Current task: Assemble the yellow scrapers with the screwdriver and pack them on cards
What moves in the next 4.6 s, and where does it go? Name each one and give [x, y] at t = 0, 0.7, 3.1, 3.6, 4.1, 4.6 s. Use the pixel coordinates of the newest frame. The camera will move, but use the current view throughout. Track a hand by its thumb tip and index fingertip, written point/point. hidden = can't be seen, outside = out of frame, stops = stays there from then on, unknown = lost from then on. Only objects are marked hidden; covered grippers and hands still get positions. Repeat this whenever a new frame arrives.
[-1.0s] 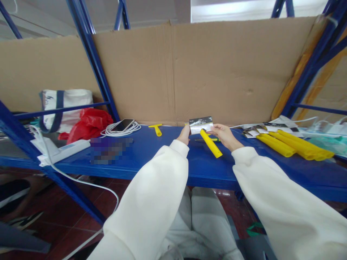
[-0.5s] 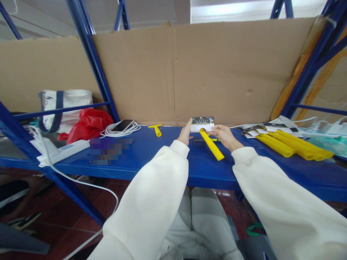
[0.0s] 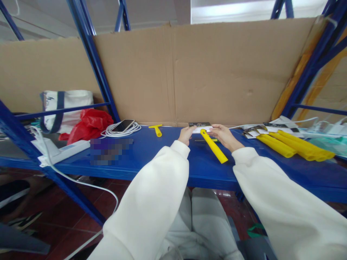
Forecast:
yellow scraper on a printed card: [209, 141] [208, 141] [246, 140] [250, 141] [254, 143] [259, 144]
left hand: [198, 126]/[195, 128] [194, 128]/[194, 126] [199, 134]/[197, 131] stops
right hand: [208, 129]/[212, 125] [210, 129]/[211, 127] [246, 141]/[241, 142] [233, 141]/[235, 141] [231, 141]/[232, 144] [232, 140]/[232, 143]

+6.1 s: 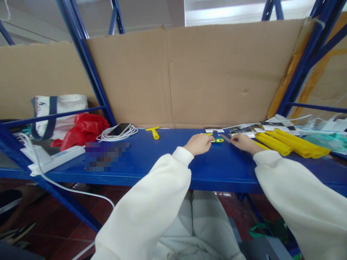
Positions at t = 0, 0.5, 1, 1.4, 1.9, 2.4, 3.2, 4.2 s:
yellow T-shaped scraper body: [155, 133] [153, 131] [159, 133] [163, 135] [176, 142] [176, 143] [172, 144] [174, 143]
left hand: [210, 143]/[216, 143] [166, 135]/[171, 133] unknown
right hand: [231, 141]/[230, 143] [232, 141]/[230, 144] [232, 142]/[230, 144] [231, 142]/[229, 145] [229, 142]/[229, 145] [229, 142]/[228, 145] [224, 142]/[226, 145] unknown

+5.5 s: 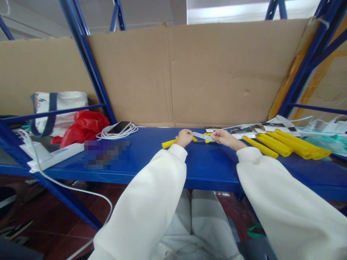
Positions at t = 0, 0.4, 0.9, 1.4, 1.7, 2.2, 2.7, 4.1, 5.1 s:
yellow T-shaped scraper body: [176, 142] [176, 142] [176, 142] [176, 141] [178, 140] [186, 140] [187, 140] [186, 141] [181, 135]
metal scraper blade: [201, 136] [201, 135] [203, 137] [207, 136] [207, 135] [207, 134] [206, 135] [207, 136] [196, 121]

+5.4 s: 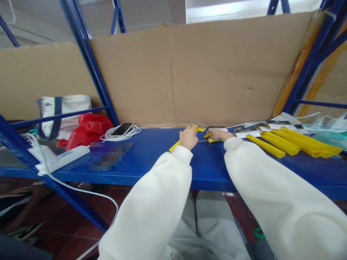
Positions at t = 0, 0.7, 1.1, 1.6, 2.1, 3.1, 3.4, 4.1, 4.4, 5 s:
metal scraper blade: [201, 125] [201, 130] [202, 131] [203, 132] [209, 138] [207, 135] [207, 135] [207, 133] [208, 130] [206, 129]
small yellow clamp plate: [207, 135] [207, 129] [207, 126] [208, 125] [208, 127] [211, 129] [210, 129] [216, 130] [213, 131] [214, 140]
left hand: [194, 132]/[198, 126] [194, 135]/[198, 130] [195, 136]/[199, 130] [196, 137]/[200, 132] [200, 139]/[206, 133] [197, 139]/[206, 135] [197, 139]/[204, 135] [197, 137]/[205, 135] [198, 135]/[207, 132] [197, 136]/[207, 132]
right hand: [209, 138]/[205, 135] [206, 138]/[205, 137] [209, 128]/[208, 130] [207, 125]/[209, 126] [206, 126]/[209, 128] [207, 127]/[211, 130] [206, 128]/[211, 130] [212, 128]/[215, 126] [206, 128]/[209, 132] [203, 133]/[207, 138]

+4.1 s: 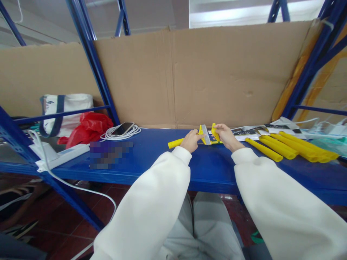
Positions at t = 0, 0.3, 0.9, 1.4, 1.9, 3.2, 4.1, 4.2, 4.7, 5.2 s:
small yellow clamp plate: [215, 132] [212, 133] [212, 142] [212, 142] [216, 130] [208, 131] [205, 136] stops
right hand: [211, 130]/[214, 128] [206, 130]/[208, 134] [202, 135]/[207, 140] [201, 135]/[206, 140] [212, 129]/[217, 123] [205, 130]/[208, 133] [201, 133]/[205, 134] stops

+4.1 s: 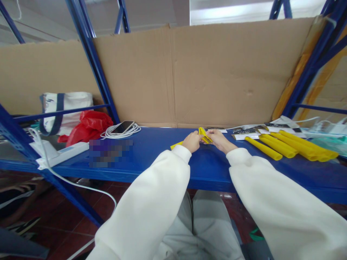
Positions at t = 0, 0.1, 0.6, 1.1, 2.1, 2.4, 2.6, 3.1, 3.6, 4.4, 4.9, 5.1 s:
metal scraper blade: hidden hidden hidden hidden [205, 130] [207, 132] [208, 135] [208, 136] [208, 134] [210, 139] stops
left hand: [198, 139]/[203, 139] [198, 139]/[203, 139] [202, 136]/[202, 138] [202, 139]/[203, 132] [197, 137]/[203, 131] [198, 137]/[203, 132] [200, 140]/[204, 135] [200, 141]/[204, 136] [199, 139]/[203, 135] [203, 143]/[207, 138] stops
right hand: [201, 132]/[205, 132] [201, 132]/[205, 132] [202, 133]/[204, 132] [200, 134]/[205, 133] [203, 134]/[204, 134] [211, 131]/[211, 134] [219, 135]/[217, 137] [210, 143]/[211, 142] [209, 134]/[208, 138] [222, 137]/[218, 135] [222, 138]/[219, 139] [222, 141]/[219, 142]

